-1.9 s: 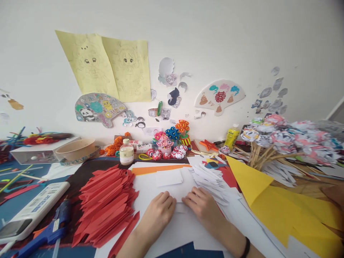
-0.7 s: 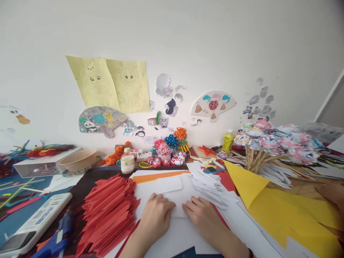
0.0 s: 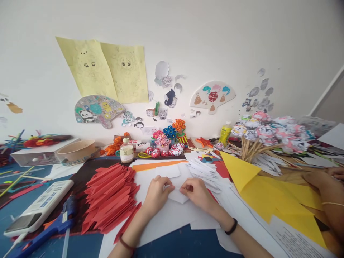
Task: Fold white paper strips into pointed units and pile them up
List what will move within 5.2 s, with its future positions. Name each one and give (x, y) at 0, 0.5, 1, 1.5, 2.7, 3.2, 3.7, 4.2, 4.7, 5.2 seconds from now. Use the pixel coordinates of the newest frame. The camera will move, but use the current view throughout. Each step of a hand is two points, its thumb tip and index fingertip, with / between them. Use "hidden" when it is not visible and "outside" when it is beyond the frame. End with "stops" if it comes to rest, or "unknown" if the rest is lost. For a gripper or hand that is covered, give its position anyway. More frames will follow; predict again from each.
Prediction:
white folded paper strip: (178, 194) (180, 176) (179, 186) (179, 195) stops
left hand: (172, 186)/(172, 188) (178, 187)/(173, 183) (171, 190)/(169, 191) (170, 194)/(169, 192) (167, 192)/(172, 192) (171, 191)/(173, 193) (172, 194)/(174, 194) (174, 196)/(173, 197) (174, 197)/(173, 197) (172, 196)/(175, 194)
right hand: (181, 189)/(182, 192) (184, 178)/(183, 178) (182, 184)/(183, 182) (184, 191)/(186, 193) (188, 192)/(184, 191) (190, 190)/(188, 196) (185, 192)/(181, 190) (183, 193)/(182, 197) (185, 194)/(183, 200) (186, 195)/(181, 195)

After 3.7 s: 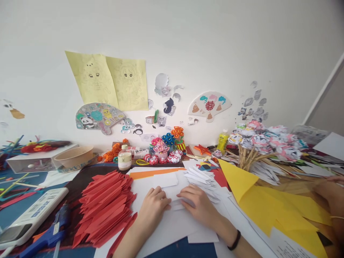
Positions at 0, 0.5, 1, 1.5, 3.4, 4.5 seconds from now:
left hand: (170, 204)/(171, 204) (171, 206)/(170, 207) (171, 206)/(170, 207) (169, 206)/(172, 203) (168, 210)/(168, 215) (177, 207)/(176, 214)
right hand: (182, 201)/(178, 199) (181, 203)/(179, 207) (182, 204)/(180, 210) (183, 205)/(179, 205) (190, 209)/(184, 214) (182, 206)/(184, 213)

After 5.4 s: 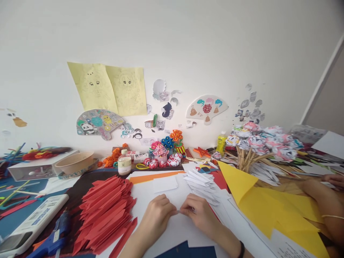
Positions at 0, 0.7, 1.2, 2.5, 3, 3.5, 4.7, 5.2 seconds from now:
white folded paper strip: (178, 211) (179, 198) (197, 178) hidden hidden hidden hidden hidden
white rectangular paper strip: (165, 184) (165, 184) (168, 182) (162, 180) (163, 183) (165, 181) (169, 195) (169, 178)
left hand: (175, 208)/(176, 214) (166, 198)/(168, 206) (163, 188)/(165, 186) (153, 185)/(156, 186) (154, 187)/(157, 191) (157, 181)/(160, 185) (160, 184)/(159, 184) (161, 182)/(159, 184)
right hand: (182, 207)/(184, 214) (188, 197)/(185, 196) (196, 187)/(192, 186) unknown

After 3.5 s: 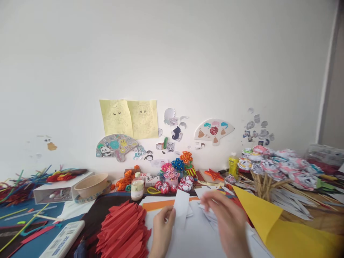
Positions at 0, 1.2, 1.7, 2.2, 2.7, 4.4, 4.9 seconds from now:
white rectangular paper strip: (181, 208) (187, 226) (186, 205) (190, 203) (195, 202) (194, 210) (195, 210)
left hand: (175, 208)/(177, 212) (178, 211)/(176, 212) (179, 209)/(177, 212) (180, 210)/(179, 215) (182, 214)/(184, 219) (180, 221)/(181, 226) (180, 222)/(181, 225)

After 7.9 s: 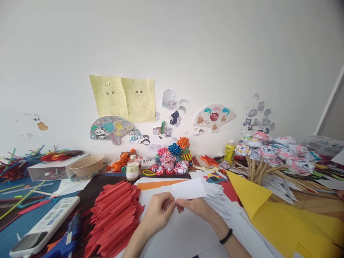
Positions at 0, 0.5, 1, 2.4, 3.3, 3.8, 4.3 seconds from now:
white rectangular paper strip: (189, 189) (190, 191) (189, 194) (184, 192) (175, 191) (171, 197) (172, 201)
left hand: (177, 201)/(178, 211) (174, 205)/(179, 211) (170, 205)/(172, 210) (170, 192)/(169, 199) (172, 197)/(175, 185) (175, 195)/(174, 194) (178, 201)/(171, 204)
right hand: (177, 200)/(179, 208) (177, 200)/(179, 211) (177, 201)/(180, 209) (176, 198)/(175, 204) (179, 194)/(174, 196) (174, 198)/(174, 204) (175, 193)/(175, 195)

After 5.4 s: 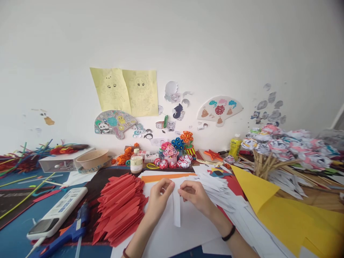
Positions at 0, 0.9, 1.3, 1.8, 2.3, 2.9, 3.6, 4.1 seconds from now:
white rectangular paper strip: (177, 205) (178, 202) (182, 194) (184, 189) (182, 193) (179, 197) (191, 185) (180, 196)
left hand: (174, 183)/(174, 188) (178, 186)/(176, 194) (181, 189)/(178, 198) (183, 192)/(181, 203) (180, 188)/(181, 195) (178, 187)/(177, 197) (177, 195)/(180, 202) (181, 189)/(182, 195)
right hand: (179, 190)/(181, 193) (182, 187)/(184, 190) (185, 182)/(186, 184) (189, 177)/(190, 180) (186, 180)/(187, 184) (183, 183)/(184, 187) (194, 174)/(198, 182) (183, 183)/(180, 185)

